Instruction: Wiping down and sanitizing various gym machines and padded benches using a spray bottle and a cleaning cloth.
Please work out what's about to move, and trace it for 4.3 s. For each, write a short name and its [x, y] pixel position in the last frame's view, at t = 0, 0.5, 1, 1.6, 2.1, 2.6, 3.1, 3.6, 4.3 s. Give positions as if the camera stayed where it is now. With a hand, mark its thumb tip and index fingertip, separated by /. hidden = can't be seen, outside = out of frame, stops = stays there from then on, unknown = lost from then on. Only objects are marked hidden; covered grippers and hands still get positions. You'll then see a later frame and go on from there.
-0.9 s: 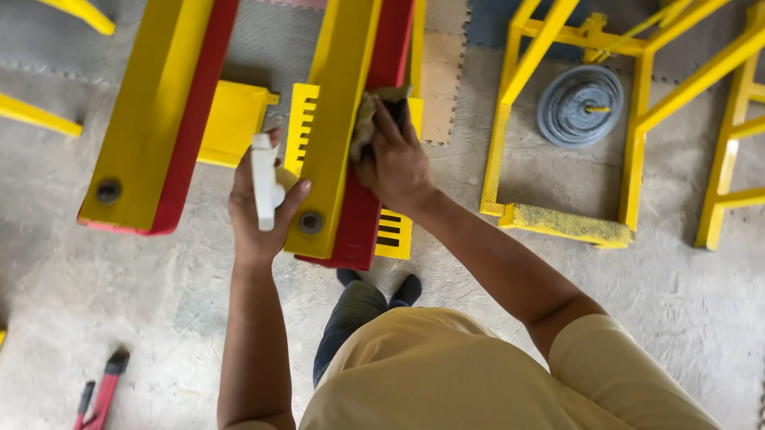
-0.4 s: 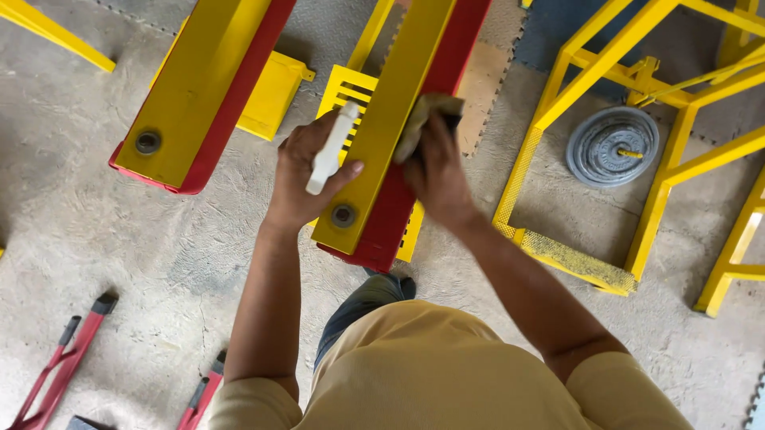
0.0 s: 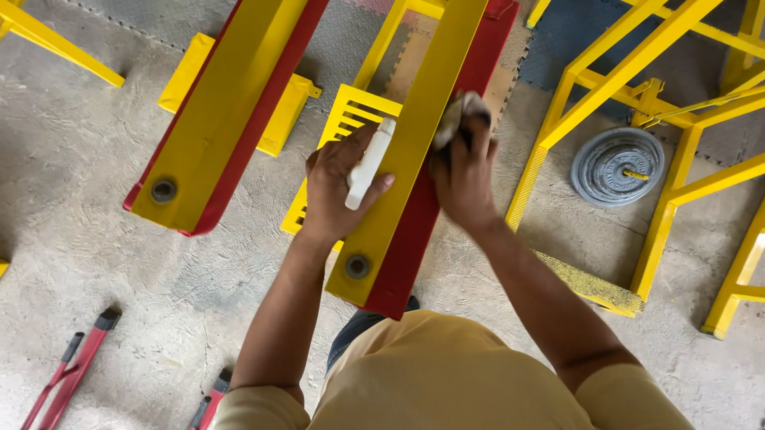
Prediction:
white spray bottle: [369, 166] [323, 218] [487, 218] [526, 109] [530, 117] [476, 221] [445, 323] [420, 387] [499, 239]
gray and black cleaning cloth: [459, 118] [469, 91] [457, 128] outside [481, 118] [460, 123] [460, 138] [428, 245] [503, 62]
left hand: [391, 177]/[379, 128] [397, 234]/[360, 140] [513, 210]/[507, 153] [540, 101]/[526, 55] [535, 108]/[530, 63] [484, 212]/[475, 164] [447, 304]/[441, 269] [432, 352]/[415, 325] [503, 211]/[509, 178]
right hand: [436, 159]/[447, 131] [465, 121]/[468, 93] [456, 174]/[456, 135] [543, 10]/outside [471, 154]/[462, 126] [452, 166]/[448, 133] [451, 182]/[442, 155] [423, 253]/[398, 238] [490, 107]/[501, 62]

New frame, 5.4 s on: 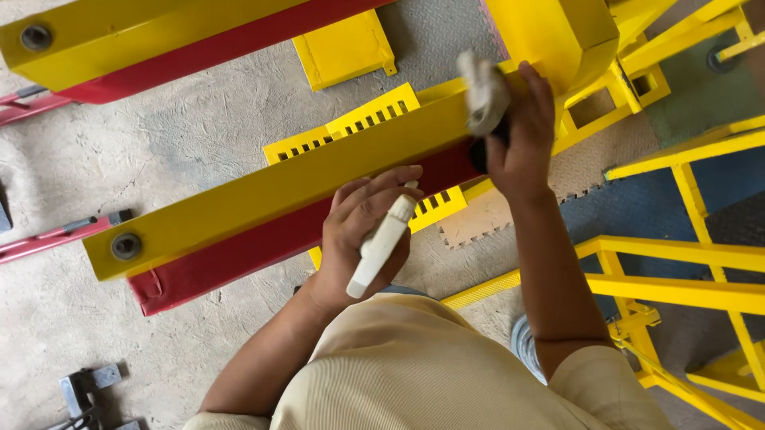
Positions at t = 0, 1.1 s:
white spray bottle: [384, 242] [115, 335]
gray and black cleaning cloth: [485, 105] [357, 136]
left hand: [403, 225]/[414, 197] [152, 321]/[111, 280]
right hand: [478, 126]/[484, 90] [333, 169]/[349, 127]

